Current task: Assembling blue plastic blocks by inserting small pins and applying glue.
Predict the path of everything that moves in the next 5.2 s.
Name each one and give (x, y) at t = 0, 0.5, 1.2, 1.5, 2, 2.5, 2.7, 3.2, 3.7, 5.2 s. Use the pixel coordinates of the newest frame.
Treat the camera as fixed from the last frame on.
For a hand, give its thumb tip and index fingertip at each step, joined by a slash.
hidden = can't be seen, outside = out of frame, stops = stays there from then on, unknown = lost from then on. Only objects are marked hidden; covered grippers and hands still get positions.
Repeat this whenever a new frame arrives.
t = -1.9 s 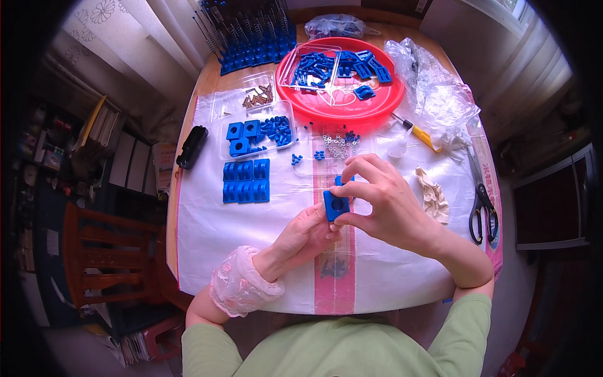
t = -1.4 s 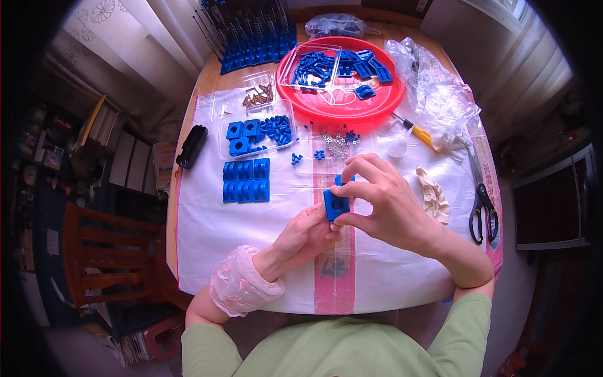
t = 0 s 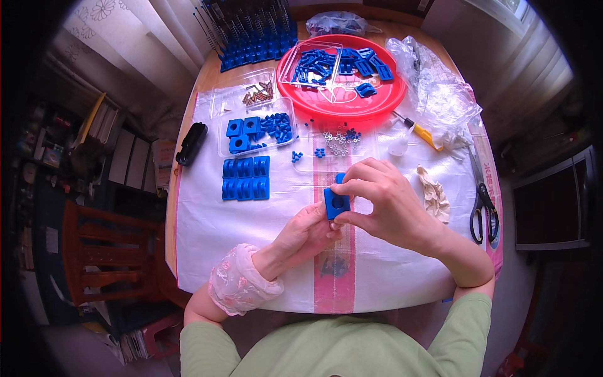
right hand: (347, 215)/(342, 193) (347, 215)/(343, 194) (345, 211)/(341, 188) (345, 212)/(340, 189) (343, 218)/(336, 195) (341, 218)/(336, 191) (341, 217)/(337, 187) (369, 176)/(379, 174) (499, 199)/(508, 219) (462, 294)/(458, 289)

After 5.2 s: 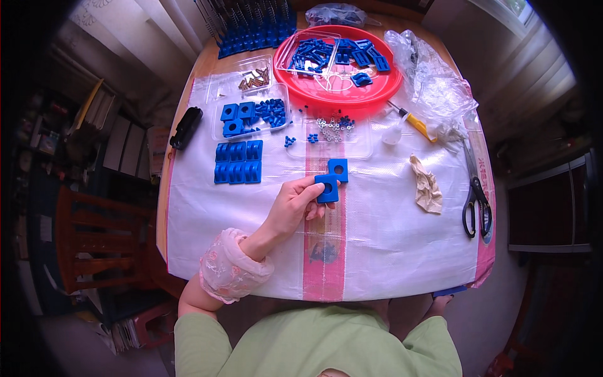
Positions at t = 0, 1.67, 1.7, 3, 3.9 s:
blue square block with round hole: (326, 188) (336, 188) (328, 188) (339, 195) (333, 187)
left hand: (320, 184)/(335, 184) (324, 183)/(339, 184) (321, 184)/(336, 184) (334, 198)/(348, 186) (325, 184)/(340, 183)
right hand: (454, 290)/(450, 285) (560, 279)/(559, 279) (560, 258)/(561, 256) (347, 194)/(350, 189) (405, 241)/(404, 264)

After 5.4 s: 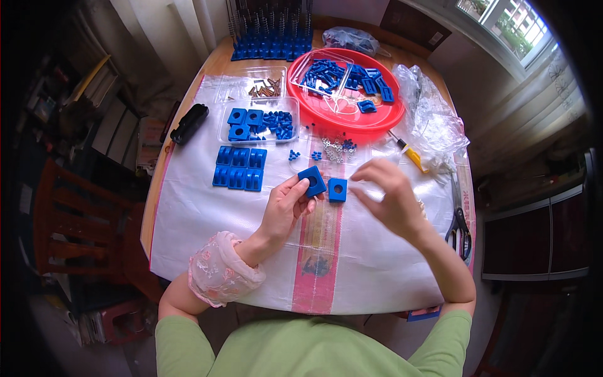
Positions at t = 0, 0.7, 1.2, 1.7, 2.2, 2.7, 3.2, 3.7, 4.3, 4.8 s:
right hand: (359, 191)/(360, 180) (363, 194)/(360, 187) (359, 186)/(357, 181) (357, 186)/(356, 178) (344, 203)/(345, 184) (343, 205)/(341, 190) (344, 207)/(345, 197) (348, 203)/(351, 191) stops

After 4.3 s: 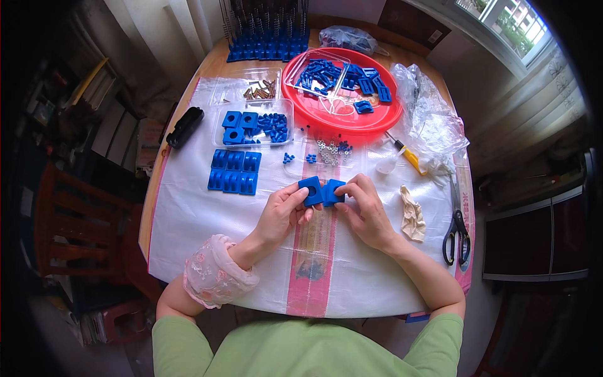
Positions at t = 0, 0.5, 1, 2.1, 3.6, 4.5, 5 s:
blue square block with round hole: (311, 191) (310, 191) (311, 191) (326, 214) (330, 219) (328, 216) (327, 210)
left hand: (304, 187)/(321, 185) (304, 188)/(321, 185) (304, 188)/(321, 185) (322, 213)/(333, 212) (325, 215)/(338, 211) (323, 215)/(335, 211) (320, 211)/(331, 203)
right hand: (341, 206)/(342, 194) (345, 203)/(345, 191) (337, 209)/(337, 197) (335, 222)/(340, 203) (339, 220)/(344, 215) (337, 215)/(341, 213) (334, 220)/(340, 217)

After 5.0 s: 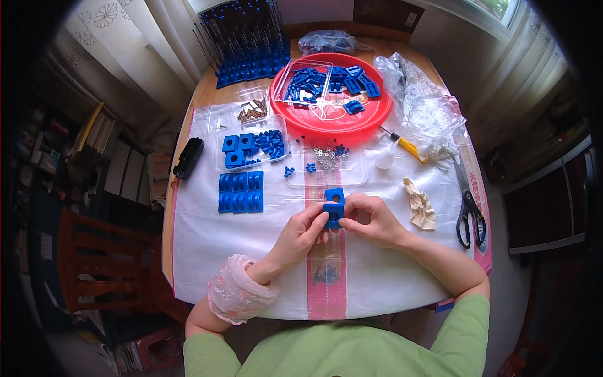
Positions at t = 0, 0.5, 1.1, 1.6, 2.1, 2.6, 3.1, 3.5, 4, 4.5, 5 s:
blue square block with round hole: (334, 215) (336, 215) (336, 215) (343, 212) (349, 202) stops
left hand: (326, 217)/(337, 207) (331, 223)/(339, 206) (332, 224)/(339, 207) (313, 208)/(337, 207) (278, 205)/(295, 207) (90, 336)/(161, 370) unknown
right hand: (342, 223)/(347, 219) (345, 222)/(350, 221) (344, 222)/(351, 221) (350, 217)/(356, 218) (355, 209)/(361, 211) stops

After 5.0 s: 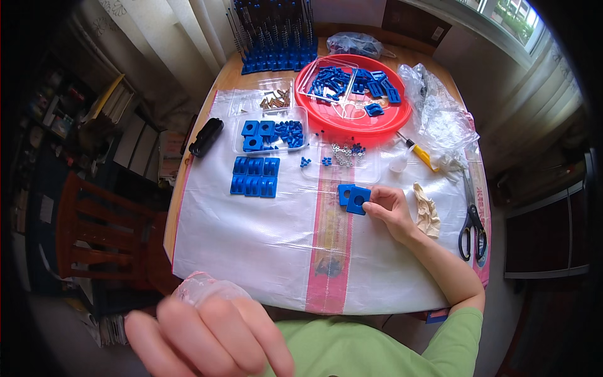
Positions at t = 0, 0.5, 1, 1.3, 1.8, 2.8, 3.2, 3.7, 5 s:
blue square block with round hole: (359, 200) (355, 203) (352, 209) (350, 206) (347, 208) (345, 207) (344, 209) (342, 222) (344, 231)
left hand: outside/(198, 376) (344, 204)/(352, 192) (348, 210)/(354, 198) (348, 212)/(351, 196) (345, 210)/(351, 197) (343, 214)/(347, 203) (341, 209)/(349, 204) (344, 217)/(347, 224) (347, 229)/(345, 228)
right hand: (362, 206)/(370, 211) (361, 209)/(365, 211) (358, 214)/(365, 216) (357, 213)/(360, 216) (353, 215)/(349, 215) (357, 217)/(354, 217) (353, 222)/(352, 220) (362, 220)/(360, 222) (362, 234)/(366, 230)

